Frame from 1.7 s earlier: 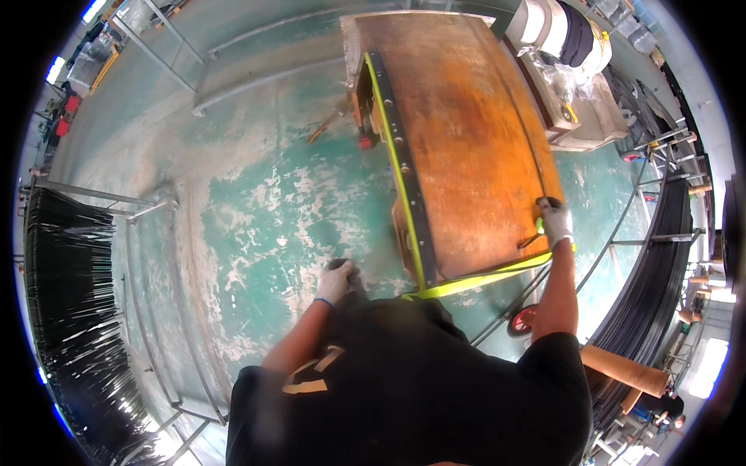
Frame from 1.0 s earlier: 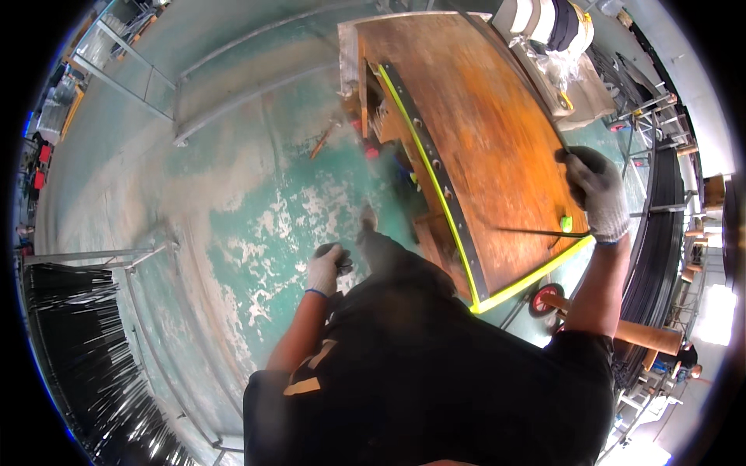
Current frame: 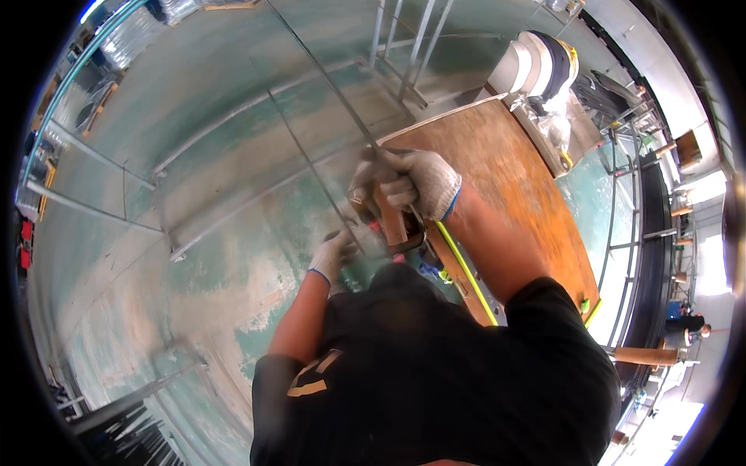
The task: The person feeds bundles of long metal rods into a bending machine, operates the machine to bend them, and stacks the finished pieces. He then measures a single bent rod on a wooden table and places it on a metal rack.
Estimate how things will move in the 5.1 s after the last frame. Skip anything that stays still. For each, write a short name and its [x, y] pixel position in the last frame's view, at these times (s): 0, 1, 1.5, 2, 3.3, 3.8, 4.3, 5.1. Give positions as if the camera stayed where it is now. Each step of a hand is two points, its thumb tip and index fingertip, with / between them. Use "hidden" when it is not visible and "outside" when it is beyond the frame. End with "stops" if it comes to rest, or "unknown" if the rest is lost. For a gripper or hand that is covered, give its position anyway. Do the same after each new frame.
U-shaped bent black metal rod: [396, 249] [391, 137] [397, 141] stops
left hand: [345, 232]/[347, 234] [330, 140]/[329, 139] [346, 144]/[341, 143] stops
right hand: [386, 155]/[368, 158] [404, 83]/[406, 89] [410, 92]/[412, 96] [415, 88]/[416, 91] stops

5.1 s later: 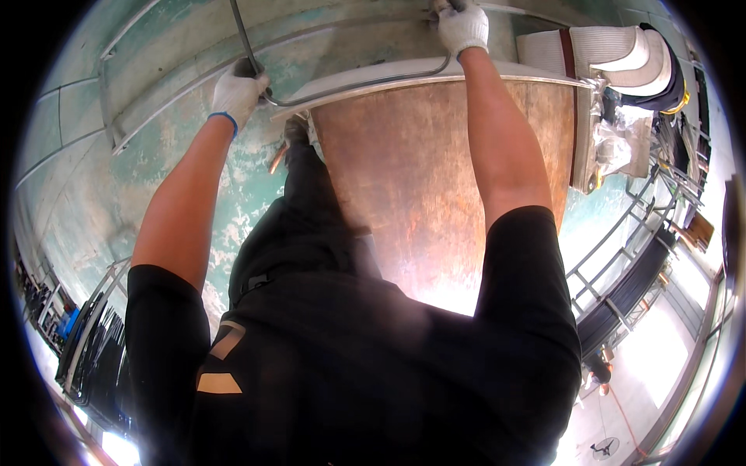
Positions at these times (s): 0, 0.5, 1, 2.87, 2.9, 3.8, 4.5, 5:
U-shaped bent black metal rod: [361, 84] [359, 84] [359, 84] [266, 185] [260, 186] [162, 265] [138, 382] [188, 428]
left hand: [265, 77]/[262, 69] [266, 76]/[262, 69] [266, 76]/[264, 71] [221, 193]/[219, 186] [220, 197]/[218, 191] [202, 284]/[199, 277] [184, 381]/[181, 371] [238, 395]/[238, 392]
right hand: [444, 2]/outside [444, 1]/outside [444, 2]/outside [250, 60]/[256, 70] [234, 66]/[240, 76] [87, 232]/[96, 232] [174, 393]/[171, 389] [193, 421]/[196, 418]

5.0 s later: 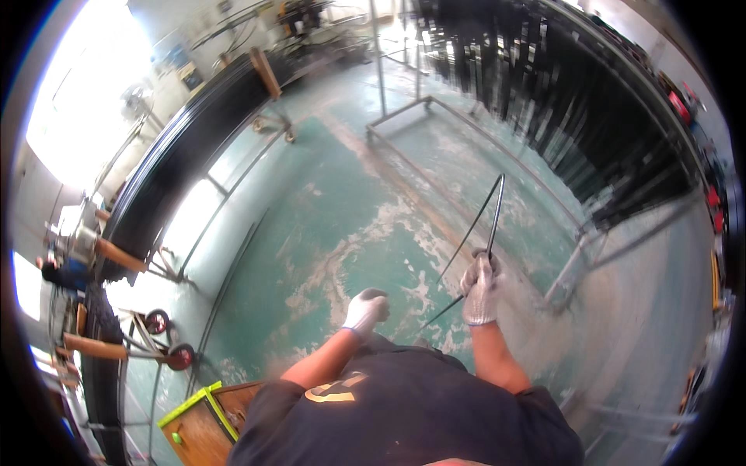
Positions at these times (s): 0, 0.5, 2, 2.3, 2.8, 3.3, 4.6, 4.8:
U-shaped bent black metal rod: [499, 204] [398, 90] outside outside outside hidden hidden hidden
left hand: [385, 301]/[387, 296] [322, 215]/[324, 212] [296, 85]/[298, 86] [308, 85]/[310, 85] [328, 72]/[330, 74] [335, 55]/[338, 57] [310, 77]/[311, 80] [313, 79]/[314, 82]
right hand: [482, 257]/[474, 256] [403, 129]/[400, 138] outside outside outside outside outside [358, 13]/[360, 13]

